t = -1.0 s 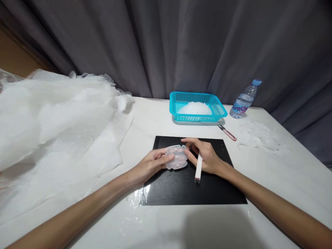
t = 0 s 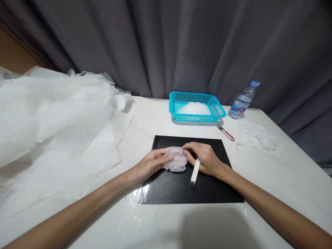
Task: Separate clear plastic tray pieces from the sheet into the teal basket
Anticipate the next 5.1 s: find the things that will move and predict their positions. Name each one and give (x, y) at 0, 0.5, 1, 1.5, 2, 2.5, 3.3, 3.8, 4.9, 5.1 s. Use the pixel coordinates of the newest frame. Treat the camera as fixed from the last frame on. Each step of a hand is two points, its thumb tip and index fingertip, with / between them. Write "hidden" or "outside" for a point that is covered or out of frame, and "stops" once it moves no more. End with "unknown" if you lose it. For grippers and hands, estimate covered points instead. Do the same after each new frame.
white craft knife: (195, 172) (193, 168) (194, 163) (196, 168) (195, 163) (195, 163) (197, 164) (201, 164) (196, 170) (197, 170)
clear plastic tray piece: (176, 159) (176, 152) (178, 150) (176, 147) (176, 146) (176, 147) (177, 145) (177, 147) (177, 151) (177, 151)
left hand: (176, 155)/(184, 152) (175, 152)/(180, 146) (170, 151)/(175, 141) (170, 149)/(171, 138) (172, 151)/(171, 137) (173, 154)/(171, 138) (174, 156)/(169, 141) (175, 159)/(168, 142) (177, 165)/(173, 137) (178, 164)/(175, 139)
right hand: (186, 152)/(182, 152) (187, 147)/(187, 149) (189, 145)/(188, 146) (187, 153)/(182, 140) (186, 153)/(183, 139) (186, 153)/(183, 141) (189, 151)/(184, 135) (187, 151)/(184, 144) (182, 165)/(181, 139) (181, 165)/(181, 140)

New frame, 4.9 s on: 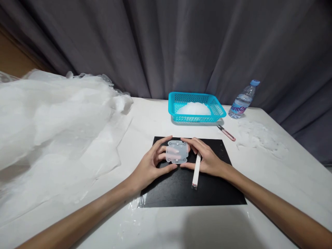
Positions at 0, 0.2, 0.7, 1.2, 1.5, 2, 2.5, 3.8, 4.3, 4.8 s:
white craft knife: (197, 171) (197, 171) (196, 172) (194, 172) (193, 171) (195, 175) (198, 176) (191, 175) (193, 177) (198, 175)
left hand: (177, 166)/(173, 138) (178, 166)/(174, 139) (178, 168)/(174, 142) (178, 167)/(175, 141) (177, 162)/(175, 141) (172, 160)/(175, 143) (174, 154)/(175, 148) (169, 151)/(168, 148) (177, 159)/(178, 151) (174, 157)/(175, 146)
right hand: (182, 166)/(180, 139) (181, 166)/(180, 140) (181, 167)/(180, 142) (182, 163)/(179, 140) (182, 159)/(180, 136) (188, 155)/(182, 152) (189, 154)/(184, 152) (184, 158)/(179, 152) (186, 158)/(181, 158) (182, 161)/(182, 150)

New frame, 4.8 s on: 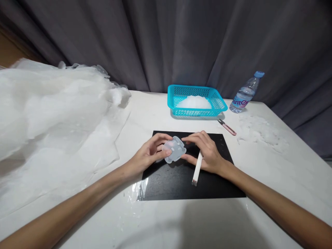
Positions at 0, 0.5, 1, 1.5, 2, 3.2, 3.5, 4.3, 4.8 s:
white craft knife: (198, 169) (198, 175) (202, 142) (203, 136) (201, 149) (260, 150) (278, 133) (210, 142) (223, 141)
clear plastic tray piece: (174, 149) (174, 154) (185, 130) hidden hidden hidden hidden hidden hidden
clear plastic sheet of molded trays: hidden hidden hidden hidden hidden (201, 147) (206, 150) (193, 166) (194, 165)
left hand: (173, 151)/(173, 140) (174, 154)/(177, 152) (171, 150)/(173, 146) (132, 124)/(132, 117) (81, 102)/(79, 105) (201, 128)/(188, 121) (192, 133)/(191, 134) (183, 153)/(171, 150) (181, 157)/(185, 139)
right hand: (181, 155)/(181, 144) (185, 154)/(182, 153) (194, 121)/(194, 124) (204, 123)/(202, 125) (201, 135)/(199, 137) (218, 130)/(203, 133) (225, 130)/(207, 139) (206, 145)/(211, 149) (214, 132)/(198, 142)

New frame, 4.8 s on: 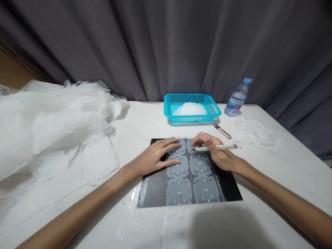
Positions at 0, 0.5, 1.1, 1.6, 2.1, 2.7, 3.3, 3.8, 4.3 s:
white craft knife: (216, 147) (199, 155) (198, 157) (203, 157) (202, 163) (210, 122) (209, 146) (199, 151) (197, 146)
clear plastic tray piece: hidden hidden hidden hidden hidden (188, 128) (175, 151) (177, 152) (178, 151)
left hand: (179, 164)/(182, 146) (180, 165)/(182, 147) (180, 165)/(183, 146) (180, 165)/(184, 146) (180, 165)/(182, 146) (181, 163)/(175, 134) (180, 145)/(181, 151) (181, 145)/(182, 148) (189, 150)/(187, 151)
right hand: (206, 139)/(193, 148) (184, 157)/(182, 158) (184, 158)/(182, 160) (189, 158)/(186, 161) (186, 161)/(181, 162) (192, 120)/(193, 126) (185, 146)/(179, 153) (185, 148)/(182, 148) (189, 144)/(185, 144)

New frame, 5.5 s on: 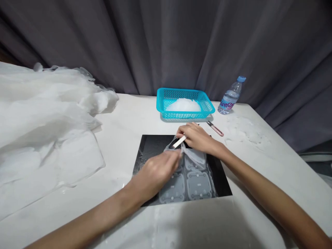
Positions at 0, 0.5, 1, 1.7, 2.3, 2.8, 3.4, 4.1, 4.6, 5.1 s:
white craft knife: (179, 142) (187, 144) (185, 142) (202, 141) (201, 147) (205, 148) (201, 136) (203, 131) stops
clear plastic tray piece: (175, 154) (170, 153) (172, 154) (175, 155) (177, 155) (179, 152) (186, 142) (187, 140) (182, 143) (182, 142)
left hand: (177, 159)/(181, 160) (175, 146)/(172, 151) (184, 179)/(188, 176) (178, 145)/(176, 148) (175, 142)/(176, 148) (172, 143)/(176, 147) (180, 158)/(171, 135) (185, 172)/(185, 145) (181, 155)/(175, 135) (178, 153)/(172, 137)
right hand: (183, 134)/(179, 138) (182, 150)/(180, 153) (185, 143)/(184, 145) (186, 140)/(185, 143) (183, 147)/(184, 147) (186, 146)/(187, 145) (190, 132)/(191, 133) (192, 130)/(193, 131) (188, 134)/(187, 134) (188, 135)/(186, 133)

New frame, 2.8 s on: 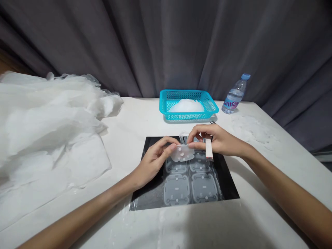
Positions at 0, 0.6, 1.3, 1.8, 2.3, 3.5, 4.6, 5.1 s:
white craft knife: (209, 149) (205, 137) (207, 131) (204, 133) (204, 131) (208, 132) (205, 139) (205, 142)
clear plastic tray piece: (182, 153) (189, 143) (190, 141) (185, 144) (185, 143) (185, 144) (182, 143) (180, 146)
left hand: (175, 145)/(179, 148) (184, 159)/(175, 136) (189, 173)/(189, 146) (185, 156)/(178, 136) (181, 154)/(175, 138) (181, 155)/(176, 140) (183, 156)/(176, 134) (184, 159)/(177, 133)
right hand: (189, 147)/(190, 146) (193, 133)/(194, 134) (195, 131)/(196, 131) (191, 135)/(190, 134) (192, 136)/(190, 134) (194, 137)/(192, 135) (193, 150)/(187, 133) (192, 154)/(179, 133)

